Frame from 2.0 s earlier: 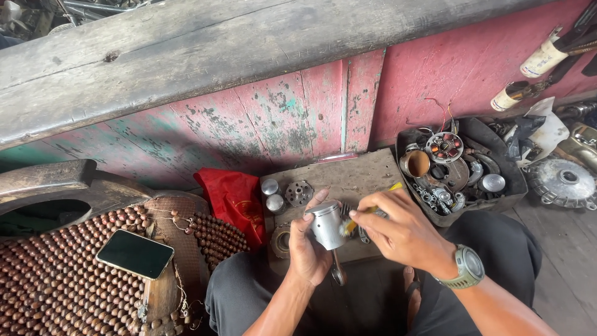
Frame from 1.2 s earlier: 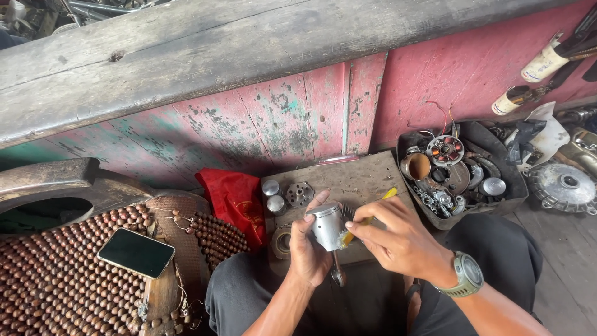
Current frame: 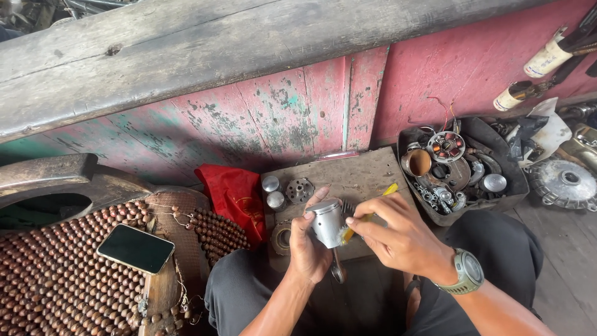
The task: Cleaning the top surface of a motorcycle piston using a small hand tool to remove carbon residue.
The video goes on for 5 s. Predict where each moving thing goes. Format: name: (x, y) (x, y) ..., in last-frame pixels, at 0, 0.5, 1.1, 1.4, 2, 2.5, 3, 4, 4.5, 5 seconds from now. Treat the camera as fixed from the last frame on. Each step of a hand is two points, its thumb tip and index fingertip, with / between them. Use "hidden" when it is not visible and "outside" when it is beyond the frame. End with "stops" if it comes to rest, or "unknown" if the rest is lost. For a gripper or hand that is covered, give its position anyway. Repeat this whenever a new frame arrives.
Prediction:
silver piston with connecting rod: (327, 223) (329, 224) (328, 223) (328, 223) (328, 223) (330, 224) (328, 223) (317, 230) (319, 229) (333, 224)
yellow toothbrush: (368, 214) (375, 203) (373, 204) (372, 208) (368, 213) (370, 208) (368, 214) (359, 212) (355, 220) (372, 209)
left hand: (311, 214)/(326, 190) (312, 214)/(327, 190) (311, 213)/(326, 190) (311, 214)/(326, 190) (312, 213)/(326, 190) (313, 214)/(328, 190) (311, 213)/(328, 189) (300, 221)/(314, 196) (301, 220)/(315, 196) (313, 213)/(329, 191)
right hand: (358, 226)/(350, 222) (365, 213)/(358, 212) (363, 215)/(357, 212) (361, 219)/(355, 216) (358, 226)/(351, 223) (364, 219)/(357, 216) (361, 226)/(352, 222) (351, 225)/(344, 224) (352, 232)/(342, 231) (365, 221)/(356, 214)

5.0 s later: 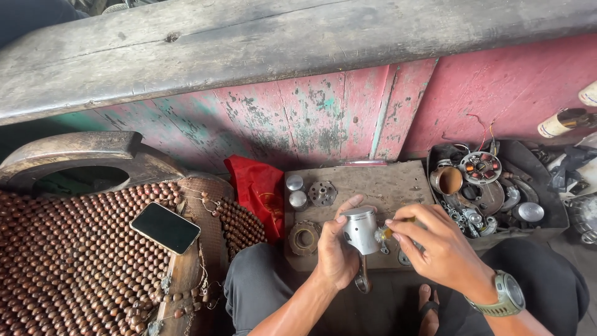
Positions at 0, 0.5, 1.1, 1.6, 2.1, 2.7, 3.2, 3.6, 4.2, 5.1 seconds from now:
silver piston with connecting rod: (362, 231) (361, 230) (363, 231) (363, 230) (362, 230) (363, 228) (363, 229) (365, 227) (363, 225) (364, 209)
yellow toothbrush: (407, 221) (404, 223) (405, 222) (403, 226) (407, 221) (409, 221) (409, 227) (410, 223) (409, 224) (406, 204)
left hand: (344, 217)/(361, 197) (346, 219)/(359, 198) (349, 219)/(361, 197) (349, 219)/(363, 197) (347, 219)/(360, 198) (349, 215)/(360, 197) (350, 214)/(361, 194) (352, 212)/(363, 195) (349, 209)/(359, 191) (328, 189)/(361, 177)
right hand: (397, 233)/(390, 224) (395, 233)/(387, 226) (396, 233)/(387, 224) (394, 240)/(387, 237) (399, 231)/(391, 224) (400, 232)/(393, 226) (398, 238)/(392, 231) (399, 235)/(394, 230) (399, 235)/(391, 227) (398, 212)/(390, 204)

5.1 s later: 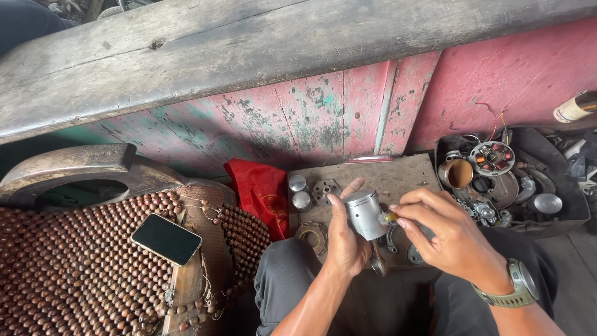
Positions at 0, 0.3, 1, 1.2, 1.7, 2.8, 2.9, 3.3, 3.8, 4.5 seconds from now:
silver piston with connecting rod: (366, 215) (372, 213) (368, 222) (368, 219) (374, 211) stops
yellow toothbrush: (410, 210) (415, 210) (419, 218) (426, 215) (424, 214) (423, 213) (422, 211) (424, 213) (425, 212) (429, 216)
left hand: (328, 195)/(362, 180) (339, 193)/(367, 177) (337, 208)/(362, 184) (360, 210)/(365, 192) (355, 197)/(378, 185) (366, 201)/(380, 193) (363, 199)/(380, 190) (360, 200)/(380, 191) (362, 204)/(379, 192) (368, 209)/(382, 187)
right hand: (401, 220)/(393, 211) (406, 219)/(396, 210) (409, 228)/(399, 217) (415, 225)/(406, 213) (409, 220)/(405, 222) (409, 221)/(406, 225) (410, 218)/(407, 223) (409, 222)/(405, 224) (411, 220)/(405, 223) (408, 226)/(401, 214)

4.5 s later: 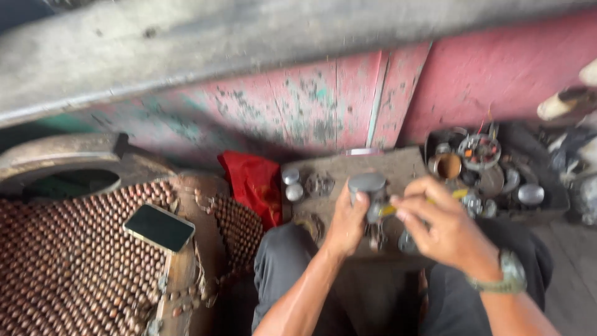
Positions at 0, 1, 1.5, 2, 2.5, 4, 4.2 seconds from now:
yellow toothbrush: (420, 203) (426, 197) (432, 193) (424, 200) (427, 198) (426, 196) (435, 190)
left hand: (361, 196)/(375, 176) (368, 198)/(375, 170) (363, 192)/(369, 172) (357, 191)/(374, 181) (360, 192)/(373, 180) (337, 184)/(374, 173) (332, 186)/(375, 178)
right hand: (400, 212)/(393, 201) (405, 208)/(398, 197) (411, 202)/(408, 204) (406, 210)/(399, 214) (409, 206)/(404, 210) (405, 205)/(398, 206) (415, 200)/(407, 202)

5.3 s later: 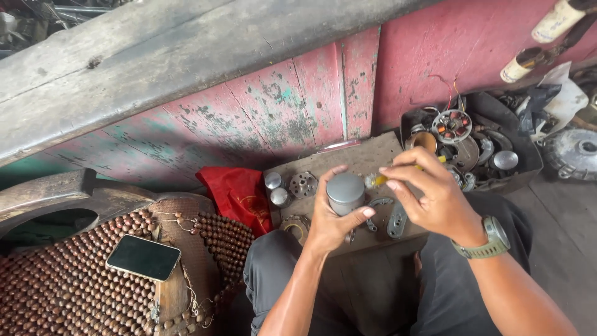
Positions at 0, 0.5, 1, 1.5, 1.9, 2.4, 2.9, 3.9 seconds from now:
yellow toothbrush: (405, 170) (397, 172) (390, 179) (401, 169) (397, 171) (394, 174) (394, 177) (387, 178)
left hand: (370, 215)/(344, 169) (369, 207)/(347, 172) (359, 203)/(342, 169) (365, 201)/(342, 170) (370, 203)/(346, 171) (367, 202)/(344, 171) (367, 203)/(344, 173) (360, 202)/(339, 170)
right hand: (390, 179)/(381, 179) (383, 188)/(375, 185) (383, 192)/(369, 188) (390, 181)/(378, 176) (385, 183)/(375, 176) (384, 185)/(373, 179) (385, 189)/(374, 184) (377, 188)/(368, 184)

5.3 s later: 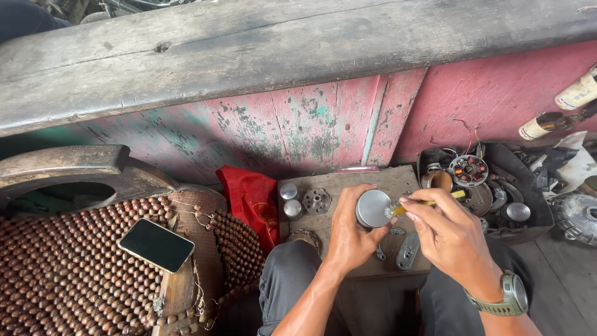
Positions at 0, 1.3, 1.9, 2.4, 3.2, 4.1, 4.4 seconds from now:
silver piston with connecting rod: (374, 209) (371, 199) (381, 200) (387, 206) (393, 210) (389, 217) (390, 216)
yellow toothbrush: (424, 203) (437, 196) (441, 190) (438, 203) (446, 202) (458, 205) (454, 203)
left hand: (395, 220)/(376, 189) (392, 206)/(372, 177) (408, 207)/(381, 178) (409, 213)/(388, 184) (415, 218)/(397, 188) (413, 224)/(393, 194) (414, 223)/(394, 193)
right hand: (415, 212)/(404, 202) (425, 194)/(418, 195) (431, 189)/(426, 189) (429, 206)/(423, 202) (438, 209)/(431, 203) stops

